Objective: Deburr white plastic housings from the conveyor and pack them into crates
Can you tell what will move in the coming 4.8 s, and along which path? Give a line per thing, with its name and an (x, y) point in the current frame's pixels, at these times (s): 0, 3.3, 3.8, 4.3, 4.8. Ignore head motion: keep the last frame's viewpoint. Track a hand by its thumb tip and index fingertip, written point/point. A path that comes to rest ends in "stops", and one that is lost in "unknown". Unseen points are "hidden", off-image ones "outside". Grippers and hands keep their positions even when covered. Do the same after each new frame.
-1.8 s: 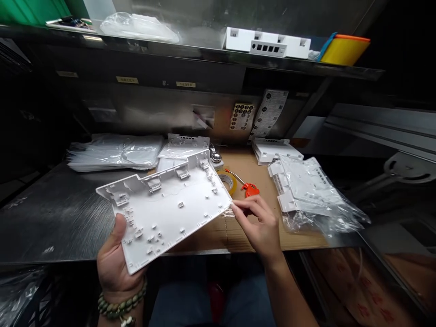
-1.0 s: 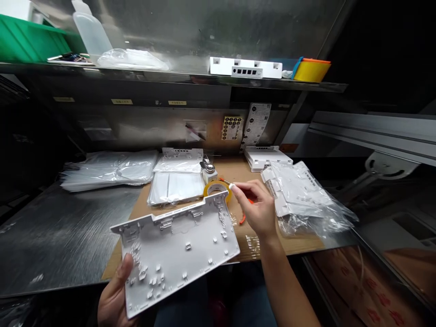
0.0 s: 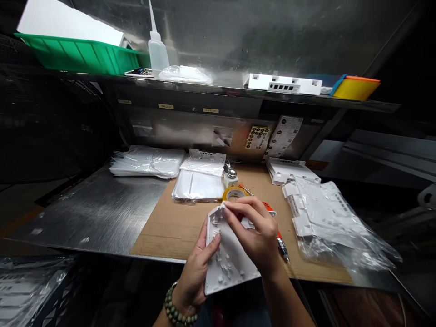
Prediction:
white plastic housing: (226, 254) hidden (217, 263) (292, 239) (289, 244)
orange air blow gun: (270, 213) (287, 213) (278, 212) stops
small white wiping pad: (223, 206) (233, 198) stops
right hand: (228, 212)/(223, 206) (278, 214)/(276, 212) (272, 257)/(246, 246) (334, 259)/(316, 246) (329, 260)/(314, 248)

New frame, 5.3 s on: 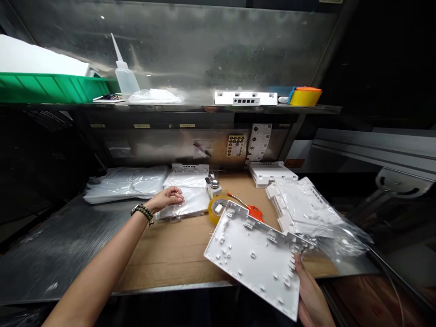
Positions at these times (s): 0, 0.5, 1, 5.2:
white plastic housing: (258, 257) (229, 271) (191, 233) hidden
clear plastic bag: (184, 203) (187, 202) (188, 191) hidden
left hand: (185, 200)/(181, 195) (194, 202)/(189, 195) (188, 199)/(189, 193) (142, 267)/(150, 231)
right hand: (292, 253)/(280, 248) (265, 244)/(254, 241) (226, 213)/(215, 217) (243, 250)/(236, 236)

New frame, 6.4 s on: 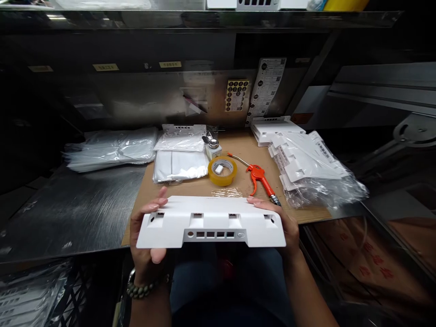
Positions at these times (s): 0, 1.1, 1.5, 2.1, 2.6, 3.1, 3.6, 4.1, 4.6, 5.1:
white plastic housing: (211, 223) (212, 213) (206, 213) (228, 213) (225, 212) (171, 216) (151, 203) (159, 195) (149, 194) (156, 191)
small white wiping pad: (219, 169) (219, 169) (219, 169) (219, 169) (219, 169) (219, 169) (218, 170) (213, 143) (180, 171) (149, 241)
left hand: (158, 265)/(156, 207) (137, 223)/(173, 198) (141, 218)/(167, 200) (187, 220)/(194, 215) (187, 225)/(189, 219) (110, 216)/(146, 198) (99, 226)/(106, 202) (106, 208)/(125, 184) (107, 200)/(127, 182) (114, 198)/(124, 178)
right hand: (261, 219)/(257, 205) (276, 227)/(264, 213) (270, 228)/(262, 211) (270, 214)/(268, 201) (261, 211)/(260, 204) (221, 194)/(207, 199) (221, 171)/(216, 172) (215, 141)/(215, 140) (183, 170)/(184, 168) (162, 241)/(151, 239)

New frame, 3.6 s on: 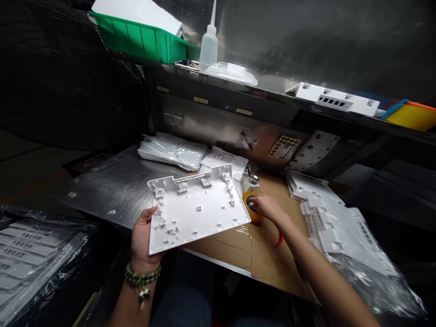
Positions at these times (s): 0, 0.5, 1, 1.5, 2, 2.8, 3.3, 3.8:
white plastic housing: (198, 209) (207, 206) (200, 201) (211, 202) (211, 201) (204, 212) (223, 239) (228, 239)
small white wiping pad: (251, 203) (254, 178) (235, 194) (206, 245) (212, 243) (263, 224) (277, 197) (273, 202)
left hand: (157, 210)/(170, 193) (167, 198)/(186, 184) (174, 193)/(186, 183) (186, 195)/(192, 181) (181, 197)/(190, 185) (171, 206)/(184, 189) (186, 218)/(212, 211) (199, 218)/(205, 204)
right hand: (253, 206)/(248, 205) (257, 178)/(256, 176) (238, 195)/(237, 193) (213, 250)/(208, 244) (221, 246)/(215, 240) (272, 229)/(269, 222) (285, 202)/(281, 197) (276, 206)/(276, 201)

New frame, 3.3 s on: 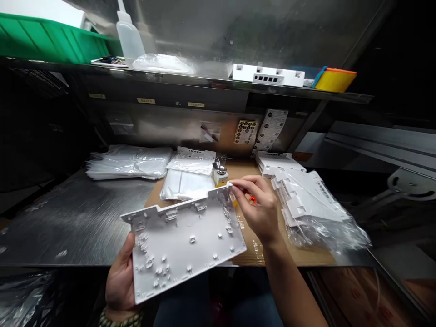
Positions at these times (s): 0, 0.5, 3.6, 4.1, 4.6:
white plastic housing: (186, 243) (195, 239) hidden hidden (199, 261)
orange air blow gun: (252, 198) (252, 198) hidden (270, 213) (264, 210)
small white wiping pad: (230, 184) (229, 189) (225, 197) stops
left hand: (143, 234)/(162, 220) (157, 229)/(168, 211) unknown

